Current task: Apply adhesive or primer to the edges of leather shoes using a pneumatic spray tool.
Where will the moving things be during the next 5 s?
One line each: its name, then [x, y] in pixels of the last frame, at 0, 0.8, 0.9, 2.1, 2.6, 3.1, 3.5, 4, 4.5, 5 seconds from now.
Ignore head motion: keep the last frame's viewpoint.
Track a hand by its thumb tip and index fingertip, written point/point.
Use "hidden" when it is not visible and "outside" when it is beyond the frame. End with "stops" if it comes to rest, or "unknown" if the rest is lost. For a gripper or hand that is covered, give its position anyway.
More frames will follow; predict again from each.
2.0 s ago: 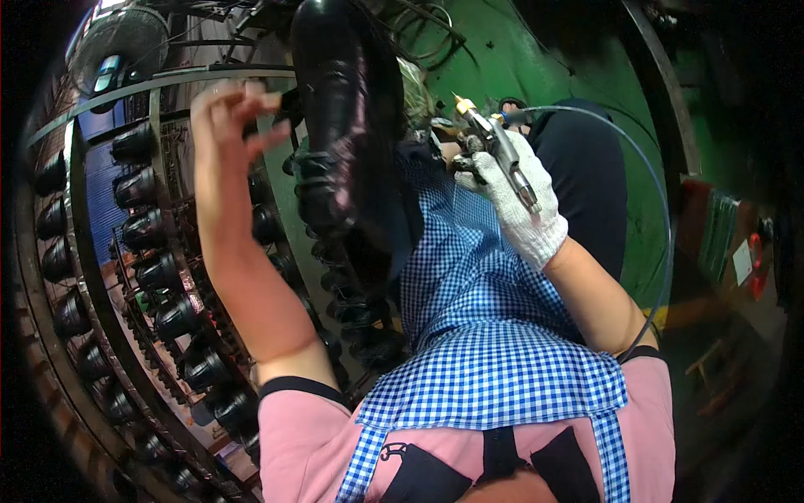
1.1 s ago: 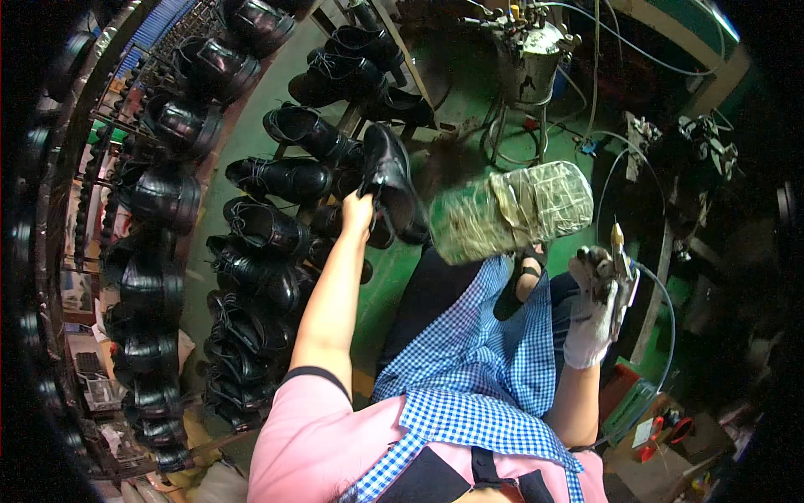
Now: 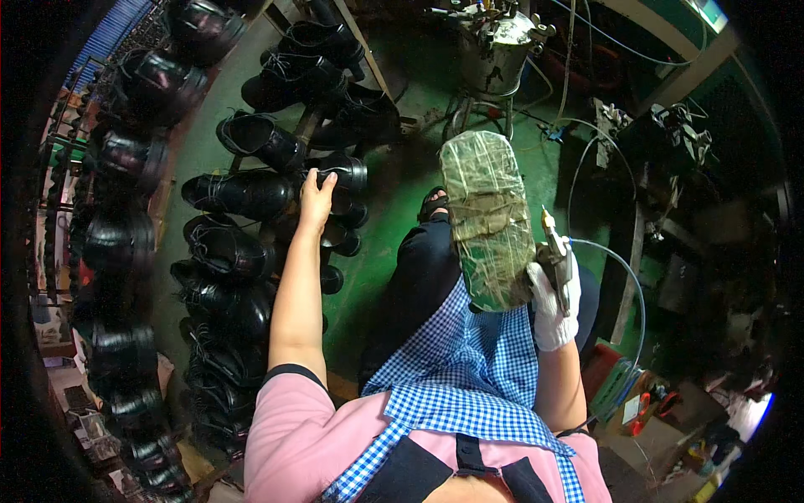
pneumatic spray gun: [557, 258] [549, 272] [547, 273] [551, 275] [552, 281] [541, 250] [531, 247] [517, 257] [502, 254] [535, 314]
black leather shoe: [335, 174] [335, 174] [335, 174] [335, 174] [335, 174] [343, 184] [396, 211] [486, 217] [487, 213] [481, 229]
left hand: [333, 173]/[314, 169] [366, 147]/[360, 138] [366, 146]/[363, 142] [330, 145]/[323, 152] [349, 150]/[316, 146] [360, 177]/[346, 158] [394, 208]/[383, 182] [473, 334]/[485, 330] [422, 343]/[456, 343] [434, 344]/[469, 343]
right hand: [529, 271]/[547, 239] [516, 282]/[533, 258] [516, 282]/[533, 258] [519, 295]/[535, 267] [524, 295]/[538, 266] [515, 266]/[528, 241] [507, 252]/[527, 211] [496, 259]/[513, 222] [491, 257]/[499, 242] [522, 322]/[519, 303]

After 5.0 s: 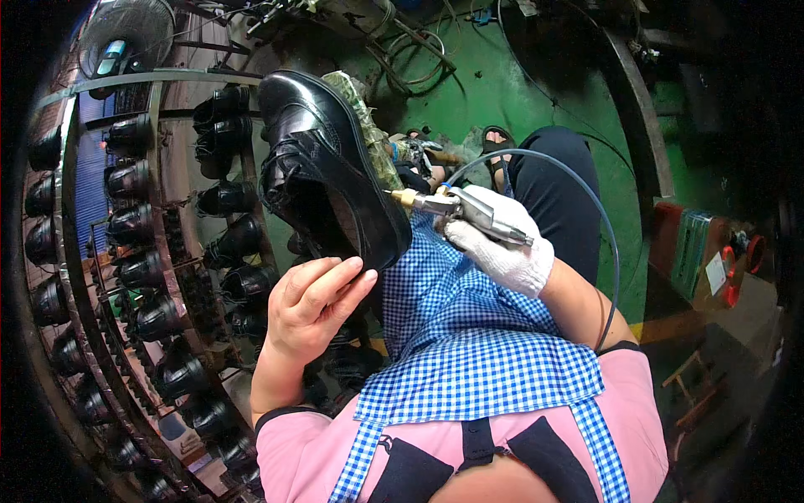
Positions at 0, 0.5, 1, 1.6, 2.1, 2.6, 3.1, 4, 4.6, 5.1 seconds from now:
pneumatic spray gun: [465, 213] [453, 210] [492, 241] [506, 155] [424, 140] [434, 239] [486, 277] [554, 216] [445, 139] [415, 225]
tape-wrapped turntable: [369, 136] [366, 133] [372, 135] [381, 118] [388, 106] [381, 113] [362, 117] hidden hidden [384, 111]
black leather shoe: [332, 170] [334, 173] [340, 174] [401, 125] [326, 169] [320, 179] [343, 190] [384, 149] [333, 135] [320, 150]
left hand: [355, 288]/[372, 276] [357, 286]/[380, 273] [372, 267]/[400, 248] [407, 95]/[400, 62] [336, 54]/[301, 45] [294, 277]/[288, 253] [370, 299]/[377, 272] [460, 179]/[455, 103] [385, 27]/[329, 21] [336, 24]/[291, 32]
right hand: [443, 229]/[443, 209] [432, 229]/[436, 215] [472, 262]/[483, 249] [482, 167]/[487, 153] [405, 156]/[410, 139] [416, 251]/[429, 238] [471, 295]/[480, 276] [528, 228]/[537, 209] [430, 149]/[437, 133] [404, 235]/[410, 220]

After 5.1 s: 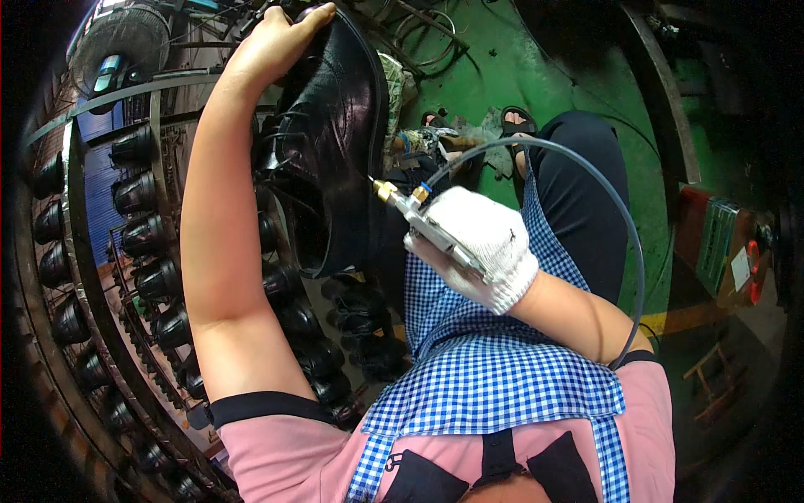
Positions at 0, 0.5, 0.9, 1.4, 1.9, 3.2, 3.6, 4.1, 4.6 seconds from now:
pneumatic spray gun: [430, 228] [552, 124] [457, 147] [444, 105] [410, 107] [507, 320] [581, 208] [542, 171] [463, 161]
tape-wrapped turntable: [394, 98] [394, 103] [393, 110] [386, 118] [384, 110] [351, 98] [338, 97] [388, 142] [388, 142]
black leather shoe: [329, 145] [455, 120] [331, 171] [327, 172] [324, 175] [368, 194] [385, 184] [299, 289] [317, 160]
left hand: [328, 14]/[283, 27] [428, 148]/[434, 72] [366, 199]/[267, 151] [348, 196]/[261, 161] [351, 197]/[266, 162] [334, 139]/[256, 153] [318, 154]/[306, 147] [287, 290]/[296, 276] [319, 174]/[330, 154]
right hand: [418, 238]/[423, 223] [527, 132]/[533, 120] [442, 155]/[441, 133] [418, 123]/[426, 111] [388, 125]/[401, 112] [495, 322]/[505, 313] [563, 215]/[568, 199] [519, 183]/[506, 149] [448, 183]/[437, 137]

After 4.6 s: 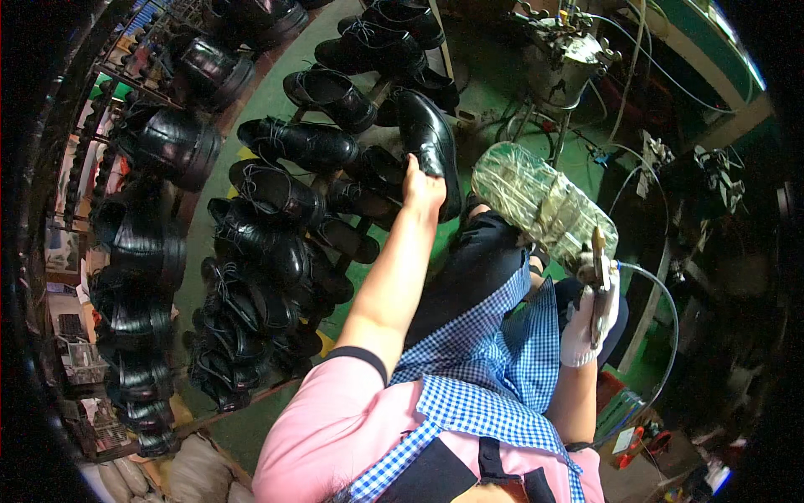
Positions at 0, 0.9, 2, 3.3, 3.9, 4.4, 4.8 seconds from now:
pneumatic spray gun: [601, 283] [625, 285] [564, 274] [557, 313] [582, 350] [617, 289] [605, 253]
tape-wrapped turntable: [544, 207] [544, 207] [544, 207] [532, 220] [564, 221] [551, 197] [543, 182]
black leather shoe: [427, 148] [397, 145] [397, 145] hidden hidden hidden hidden
black leather shoe: [374, 171] [380, 173] [545, 204] [511, 193] [561, 222] [620, 241] [570, 212]
left hand: [398, 153]/[417, 148] [404, 185]/[392, 176] [503, 315]/[523, 299] [473, 307]/[506, 315] [558, 304]/[592, 302] [631, 221]/[644, 207] [618, 162]/[608, 116]
right hand: [585, 286]/[592, 255] [613, 293]/[613, 275] [553, 273]/[561, 259] [548, 320]/[550, 312] [571, 352]/[575, 347] [609, 288]/[614, 280] [594, 250]/[602, 244]

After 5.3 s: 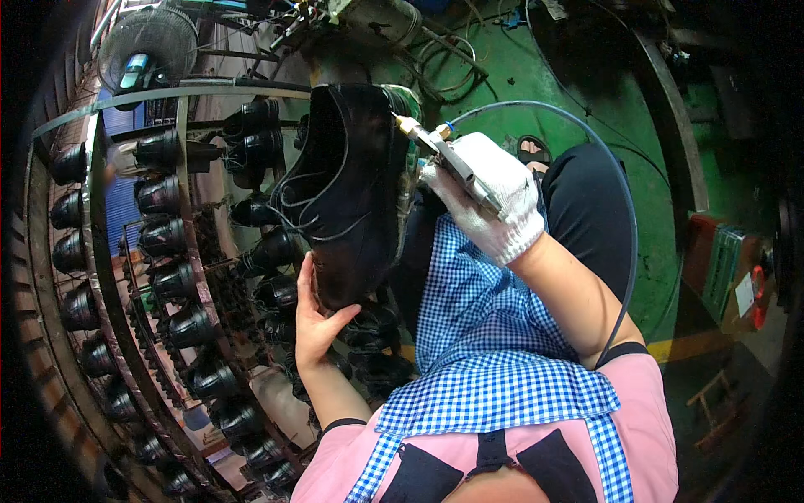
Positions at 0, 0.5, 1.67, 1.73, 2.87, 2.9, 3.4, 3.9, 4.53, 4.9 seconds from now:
pneumatic spray gun: [452, 163] [459, 225] [583, 287] [586, 279] [465, 220] [466, 226] [525, 193] [471, 186] [490, 176] [503, 160]
tape-wrapped turntable: [404, 138] [393, 136] [386, 142] [384, 137] hidden hidden hidden [417, 160] stops
black leather shoe: [348, 195] [357, 206] [415, 203] [418, 192] [360, 162] [359, 163] [383, 164] [373, 173] [357, 266] [343, 225]
left hand: [360, 309]/[310, 250] [382, 340]/[347, 288] [465, 263]/[490, 183] [474, 248]/[493, 166] [372, 38]/[334, 41] [369, 39]/[337, 40] [318, 58]/[296, 50] [348, 206]/[348, 202] [373, 292]/[378, 288] [357, 237]/[369, 243]
right hand: [431, 174]/[437, 160] [439, 234]/[450, 224] [560, 304]/[568, 284] [561, 295]/[572, 277] [448, 226]/[458, 211] [449, 232]/[458, 218] [502, 201]/[510, 188] [458, 192]/[459, 168] [460, 175]/[456, 158] [479, 179]/[472, 153]

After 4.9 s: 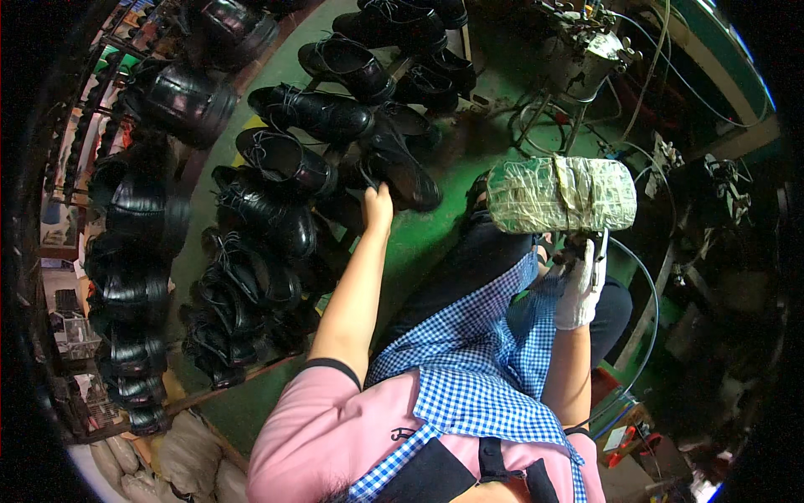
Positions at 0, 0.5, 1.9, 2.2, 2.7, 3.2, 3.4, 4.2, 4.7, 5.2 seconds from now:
pneumatic spray gun: [598, 258] [597, 263] [552, 251] [585, 287] [587, 279] [583, 319] [582, 332] [614, 241] [557, 263] [552, 293]
tape-wrapped turntable: [560, 195] [560, 195] [560, 195] [563, 203] [569, 193] [583, 193] [593, 201] [584, 200] [591, 197] [532, 168]
black leather shoe: [400, 167] [385, 149] [385, 149] hidden hidden hidden hidden hidden hidden hidden
black leather shoe: [342, 207] [371, 181] [577, 178] [563, 182] [550, 182] [550, 193] [572, 197] [564, 190] [554, 185] [502, 173]
left hand: [376, 183]/[376, 196] [393, 177]/[375, 179] [504, 278]/[554, 272] [515, 278]/[552, 281] [520, 279]/[557, 281] [542, 287]/[579, 289] [578, 276]/[606, 277] [623, 151]/[631, 127] [603, 94]/[574, 66] [418, 275]/[434, 246]
right hand: [573, 253]/[580, 234] [585, 252]/[589, 231] [544, 250]/[551, 236] [576, 286]/[574, 274] [580, 281]/[577, 267] [574, 322]/[574, 316] [572, 334]/[576, 328] [606, 238]/[613, 232] [546, 258]/[557, 252] [540, 292]/[550, 289]

